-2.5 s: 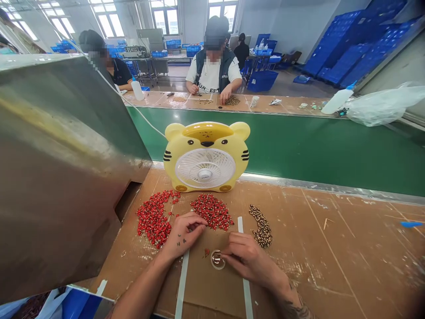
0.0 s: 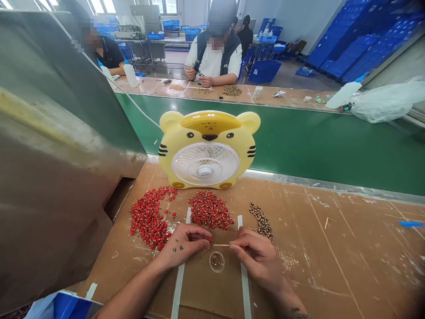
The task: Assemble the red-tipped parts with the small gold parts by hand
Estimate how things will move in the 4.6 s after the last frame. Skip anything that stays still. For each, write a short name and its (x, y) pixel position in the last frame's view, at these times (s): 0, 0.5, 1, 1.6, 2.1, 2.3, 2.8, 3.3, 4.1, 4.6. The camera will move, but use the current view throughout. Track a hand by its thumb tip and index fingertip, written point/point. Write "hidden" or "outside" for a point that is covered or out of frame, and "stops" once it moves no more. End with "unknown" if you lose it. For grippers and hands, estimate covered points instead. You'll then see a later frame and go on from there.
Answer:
thin wooden toothpick: (222, 245) (219, 243) (220, 259) stops
small gold part: hidden hidden hidden hidden hidden hidden (228, 229) (217, 236) (211, 241) (213, 239)
right hand: (234, 243)/(233, 250) (227, 242)/(227, 249) (225, 253)/(234, 260) (251, 211)/(248, 212) (251, 213)/(246, 213) (253, 215)/(248, 216) (230, 231)/(227, 227) (218, 237)/(216, 237) (215, 242)/(211, 246) (214, 239)/(213, 240)

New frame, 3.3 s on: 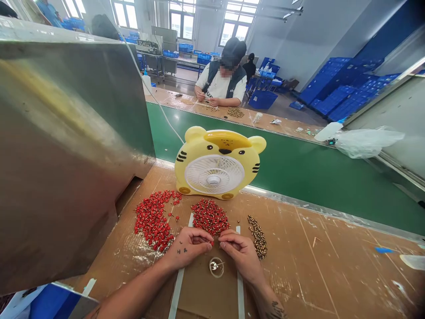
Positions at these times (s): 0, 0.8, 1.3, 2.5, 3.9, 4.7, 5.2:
thin wooden toothpick: (219, 264) (219, 264) (219, 264) (218, 267) (218, 265) (226, 250) (221, 248)
left hand: (215, 247)/(215, 244) (212, 247)/(217, 245) (211, 245)/(215, 246) (171, 217)/(177, 217) (211, 241)/(212, 237) (215, 247)/(215, 244) (215, 248)/(215, 245)
right hand: (221, 243)/(218, 242) (218, 247)/(213, 250) (216, 244)/(215, 246) (225, 263)/(225, 267) (221, 262)/(222, 269) (236, 250)/(234, 257) (231, 248)/(231, 258)

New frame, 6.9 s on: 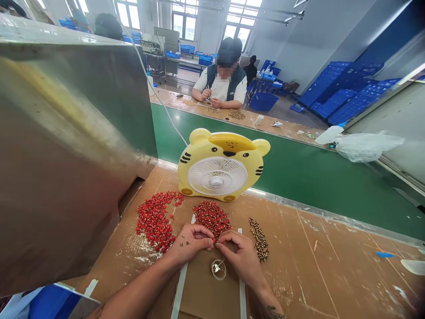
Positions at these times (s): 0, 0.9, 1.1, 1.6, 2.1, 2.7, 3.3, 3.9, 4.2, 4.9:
thin wooden toothpick: (220, 265) (220, 265) (220, 265) (220, 265) (220, 267) (220, 268) (220, 267) (227, 248) (223, 246) (219, 267)
small red-tipped part: hidden hidden hidden hidden hidden (207, 233) (214, 244) stops
left hand: (216, 242)/(214, 239) (213, 243)/(216, 243) (213, 241)/(215, 240) (195, 207)/(201, 205) (172, 219)/(176, 224) (210, 233)/(208, 230) (215, 248)/(214, 242) (216, 247)/(215, 243) (216, 248)/(215, 243) (214, 245)/(213, 240)
right hand: (218, 243)/(218, 245) (217, 243)/(215, 246) (216, 240)/(215, 241) (231, 251)/(228, 254) (223, 263)/(221, 267) (223, 270)/(222, 277) (223, 268)/(222, 274) (239, 249)/(235, 257) (231, 249)/(228, 254) (254, 237)/(249, 237)

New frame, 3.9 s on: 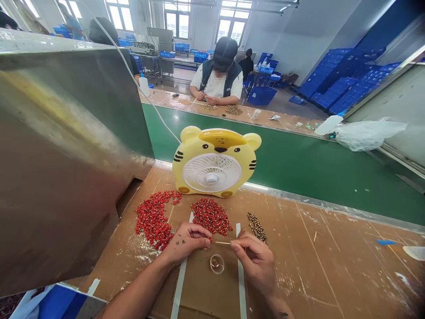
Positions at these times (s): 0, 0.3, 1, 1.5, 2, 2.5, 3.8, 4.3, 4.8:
thin wooden toothpick: (224, 243) (219, 241) (217, 262) (217, 262) (217, 262) (217, 262) (219, 263) stops
left hand: (213, 242)/(213, 238) (213, 243)/(213, 239) (211, 240)/(211, 236) (212, 239)/(211, 235) (212, 239)/(212, 235) (213, 240)/(215, 238) (169, 217)/(172, 223) (162, 219)/(167, 223) (165, 214)/(170, 219)
right hand: (235, 244)/(232, 251) (228, 243)/(225, 248) (251, 231)/(246, 232) (251, 223)/(247, 226) (216, 240)/(214, 240) (214, 240)/(212, 240) (223, 258)/(220, 256) (218, 256)/(218, 261) (220, 262)/(222, 269)

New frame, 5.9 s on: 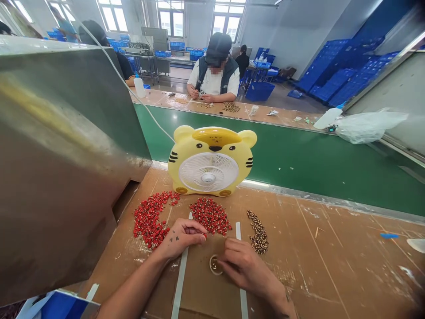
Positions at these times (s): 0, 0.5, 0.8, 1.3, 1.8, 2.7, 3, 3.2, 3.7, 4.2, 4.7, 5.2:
thin wooden toothpick: (216, 263) (216, 265) (222, 245) (219, 242) (215, 262) stops
small gold part: hidden hidden hidden hidden hidden (251, 221) (234, 231) (222, 233) (213, 235) (211, 237) (210, 237) hidden
left hand: (207, 239)/(208, 232) (210, 240)/(210, 235) (211, 243)/(211, 239) (211, 244)/(212, 240) (210, 242)/(210, 237) (210, 241)/(210, 237) (210, 238)/(210, 233) (209, 237)/(209, 233) (209, 238)/(213, 235) (208, 237)/(214, 236) (206, 238)/(209, 241) (199, 222)/(206, 223)
right hand: (220, 260)/(223, 270) (221, 263)/(225, 271) (232, 245)/(230, 252) (227, 240)/(228, 250) (244, 234)/(244, 240) (253, 223)/(251, 227) (236, 234)/(234, 231) (225, 235)/(223, 230) (214, 236)/(213, 230) (214, 237)/(210, 231) (212, 237)/(210, 228) (230, 230)/(225, 223)

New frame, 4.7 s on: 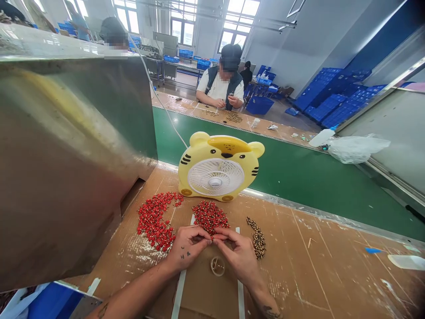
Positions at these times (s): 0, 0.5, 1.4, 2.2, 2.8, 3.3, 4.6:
thin wooden toothpick: (216, 264) (216, 264) (217, 264) (217, 263) (219, 268) (219, 265) (227, 248)
left hand: (210, 239)/(212, 243) (204, 224)/(209, 225) (169, 225)/(173, 230) (215, 236)/(213, 233) (214, 242)/(214, 238) (214, 240)/(213, 237) (216, 246)/(216, 240)
right hand: (216, 239)/(213, 230) (233, 234)/(228, 227) (221, 256)/(219, 259) (225, 259)/(223, 266) (226, 262)/(226, 271) (226, 262)/(227, 271) (239, 246)/(241, 261)

